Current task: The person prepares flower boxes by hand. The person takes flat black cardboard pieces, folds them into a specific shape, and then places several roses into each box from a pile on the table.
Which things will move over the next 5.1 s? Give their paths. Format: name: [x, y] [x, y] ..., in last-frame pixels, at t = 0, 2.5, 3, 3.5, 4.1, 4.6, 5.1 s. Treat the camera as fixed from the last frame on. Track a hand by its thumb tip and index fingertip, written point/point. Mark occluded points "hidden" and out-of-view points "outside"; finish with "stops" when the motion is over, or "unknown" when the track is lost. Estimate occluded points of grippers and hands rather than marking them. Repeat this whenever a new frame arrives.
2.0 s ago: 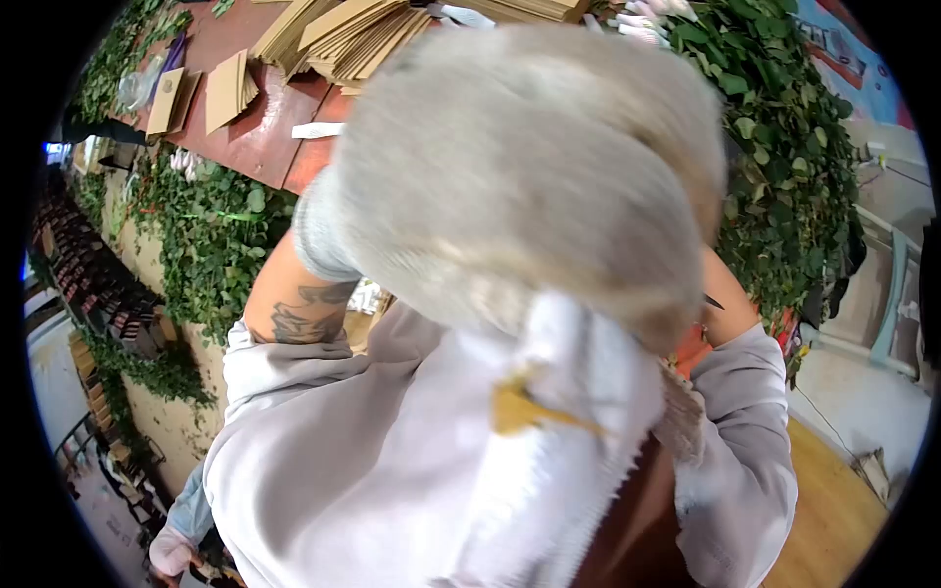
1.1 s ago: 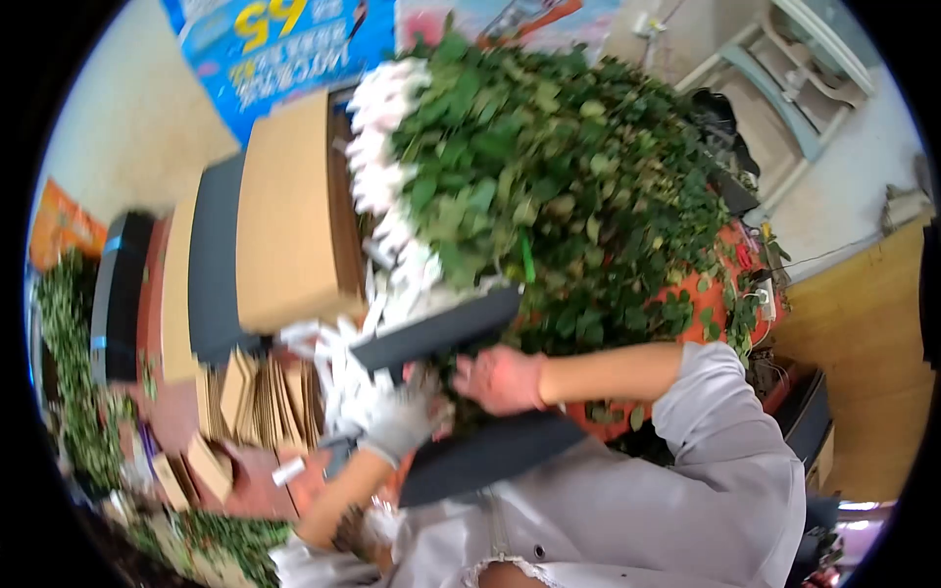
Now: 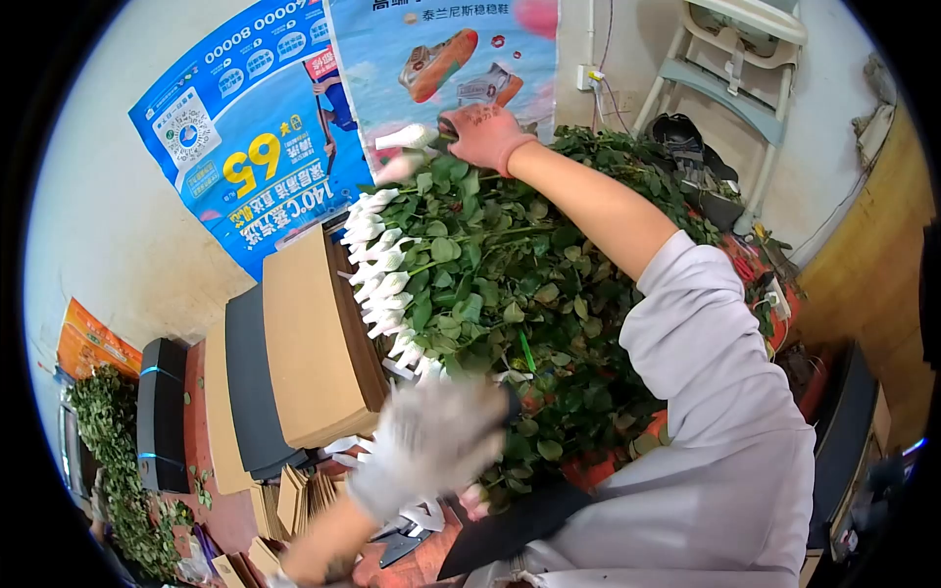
long-stemmed pink rose: [493, 150] [763, 107] [782, 93] [797, 82] [846, 96] [880, 166] [878, 158]
leafy rose with white bud sleeve: hidden hidden hidden hidden [628, 107] [665, 140] [639, 82]
left hand: [495, 441]/[500, 399] [477, 286]/[463, 241] unknown

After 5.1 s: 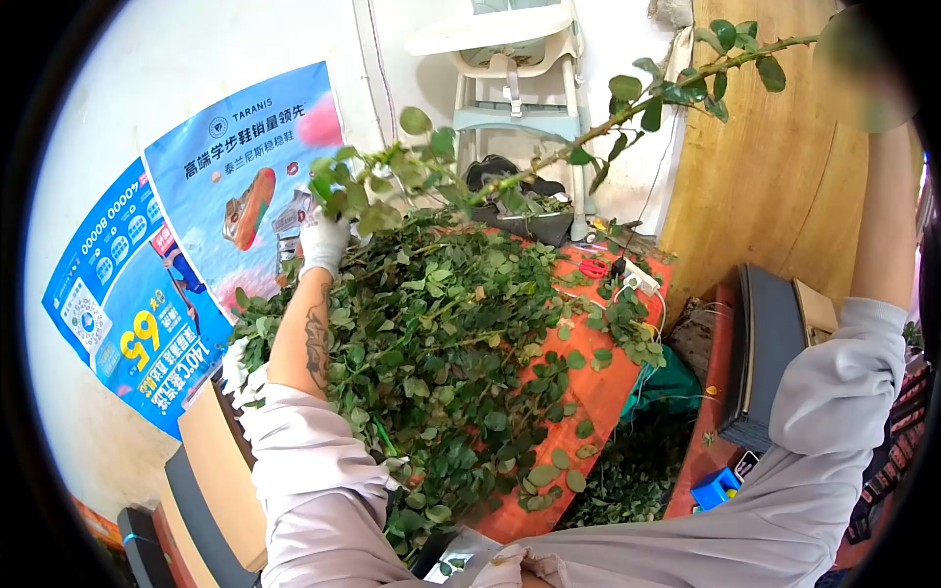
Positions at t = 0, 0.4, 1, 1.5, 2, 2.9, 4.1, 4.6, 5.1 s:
long-stemmed pink rose: [662, 93] [633, 92] [654, 142] [641, 111] [475, 313] [451, 486] [519, 482] [476, 491] [469, 502]
leafy rose with white bud sleeve: [385, 169] [305, 143] [172, 305] hidden hidden [241, 450] stops
left hand: [342, 214]/[337, 210] [240, 193]/[235, 189] [174, 356]/[163, 334] [262, 310]/[256, 288] [331, 535]/[329, 516] outside/[382, 575] outside/[379, 567] outside/[382, 566] outside/[386, 571]

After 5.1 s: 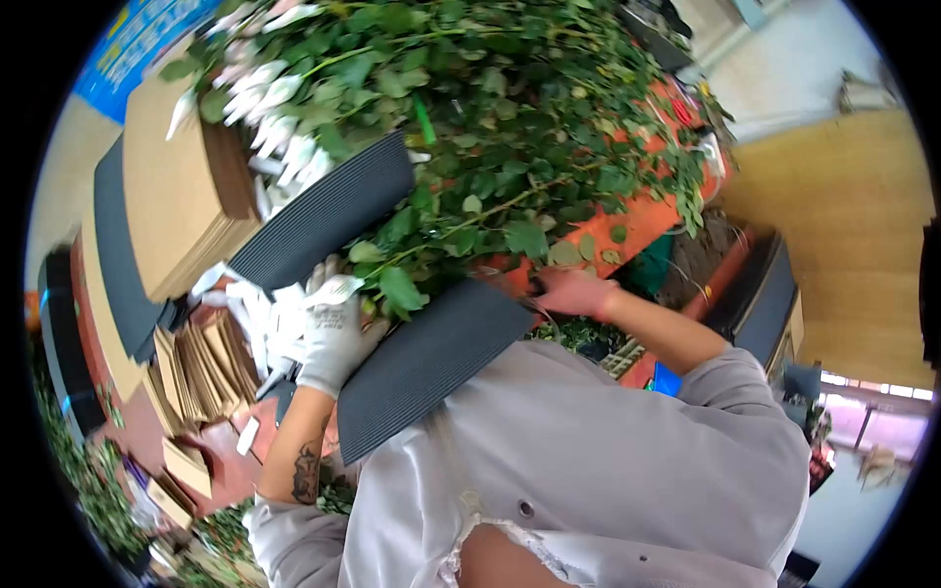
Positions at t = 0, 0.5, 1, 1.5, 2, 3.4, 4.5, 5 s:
long-stemmed pink rose: [478, 218] [478, 218] [478, 218] [484, 222] [470, 202] [456, 233] [451, 238] [457, 229]
left hand: [381, 325]/[353, 276] [374, 331]/[353, 281] [363, 332]/[340, 283] [364, 332]/[340, 280] [365, 341]/[345, 302] [308, 292]/[304, 284] [349, 316]/[322, 274] [353, 316]/[327, 275]
right hand: [533, 316]/[536, 303] [472, 332]/[473, 306] [503, 348]/[478, 312] [380, 299]/[357, 271] [367, 269]/[342, 258] [360, 271]/[336, 267] [459, 228]/[445, 207] [486, 217]/[477, 205]

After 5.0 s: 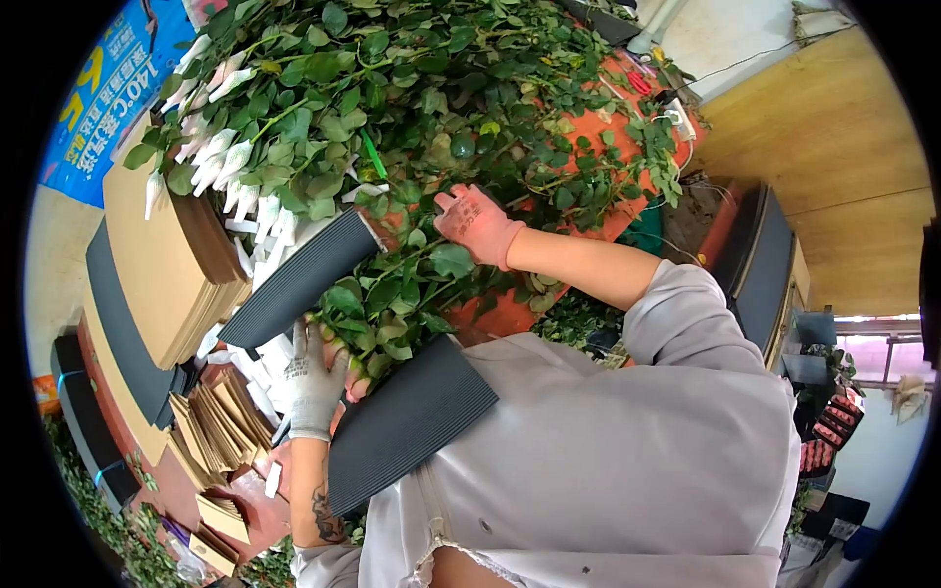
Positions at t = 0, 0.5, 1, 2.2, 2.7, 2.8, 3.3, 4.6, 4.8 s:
long-stemmed pink rose: [426, 253] [433, 247] [423, 236] [379, 263] stops
left hand: [341, 355]/[311, 321] [341, 353]/[309, 322] [339, 356]/[308, 325] [308, 384]/[305, 373] [333, 380]/[330, 369] [340, 391]/[339, 386] [349, 410]/[352, 398] [344, 393]/[334, 366] [327, 376]/[315, 345]
right hand: [451, 236]/[440, 226] [462, 241]/[449, 217] [451, 234]/[433, 209] [379, 359]/[364, 341] [372, 377]/[367, 361] [371, 377]/[366, 361] [363, 364]/[360, 355] [337, 333]/[332, 319] [330, 330]/[330, 317]

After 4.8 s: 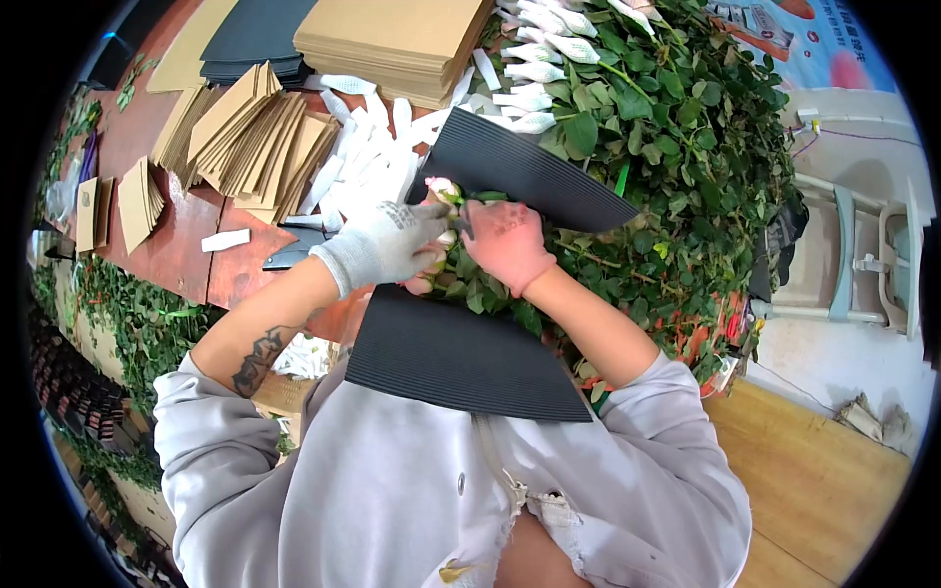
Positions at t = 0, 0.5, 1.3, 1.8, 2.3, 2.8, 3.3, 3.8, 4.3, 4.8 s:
black corrugated cardboard sheet: [262, 29] [262, 29] outside outside outside [546, 183] [535, 169] [602, 258] [536, 137] [539, 141]
left hand: [433, 253]/[451, 220] [429, 253]/[442, 224] [234, 46]/[207, 45] outside [199, 62]/[207, 7] [422, 237]/[411, 250] [418, 263]/[373, 265] [466, 276]/[487, 242] [295, 71]/[297, 23] [195, 129]/[203, 47]
right hand: [470, 225]/[481, 219] [481, 212]/[480, 202] [505, 306]/[505, 267] [521, 291]/[528, 252] [644, 274]/[617, 163] [544, 283]/[559, 267] [473, 305]/[461, 269] [437, 297]/[424, 258] [439, 291]/[428, 250] [440, 291]/[429, 250]

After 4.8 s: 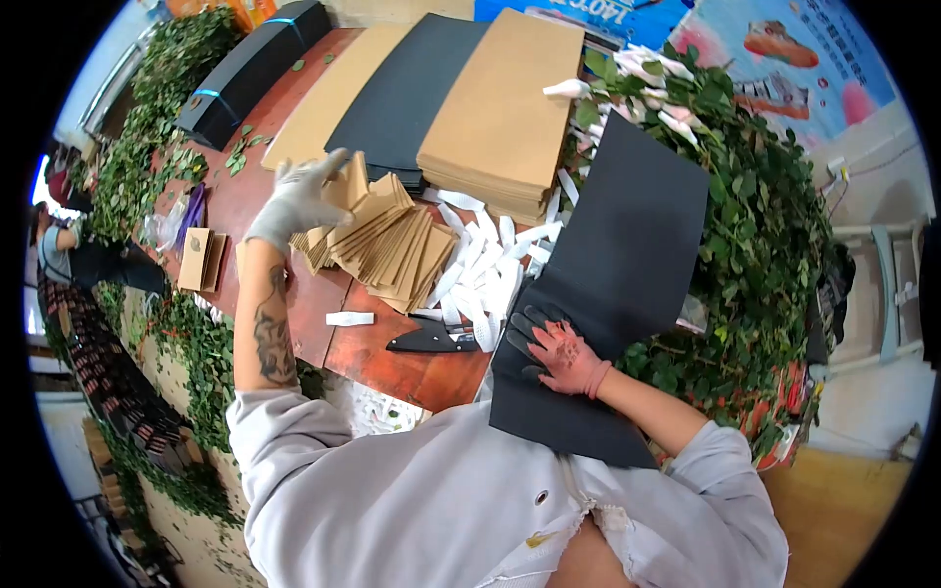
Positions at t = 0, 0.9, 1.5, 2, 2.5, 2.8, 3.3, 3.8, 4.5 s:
small brown cardboard card: hidden hidden [222, 239] [547, 342] [563, 329] [570, 349] [548, 341] [562, 341] [557, 350]
left hand: [346, 225]/[346, 154] [319, 165]/[293, 135] [249, 241]/[216, 247] [527, 336]/[545, 340] [513, 345]/[491, 339] [517, 345]/[492, 349] [515, 347]/[488, 348] [533, 359]/[566, 327] [529, 365]/[564, 330]
right hand: [539, 378]/[532, 345] [538, 380]/[530, 346] [539, 379]/[533, 343] [541, 356]/[544, 309] [579, 345]/[584, 308] [588, 353]/[576, 350] [568, 342]/[570, 351] [587, 411]/[583, 375] [567, 301]/[577, 274]

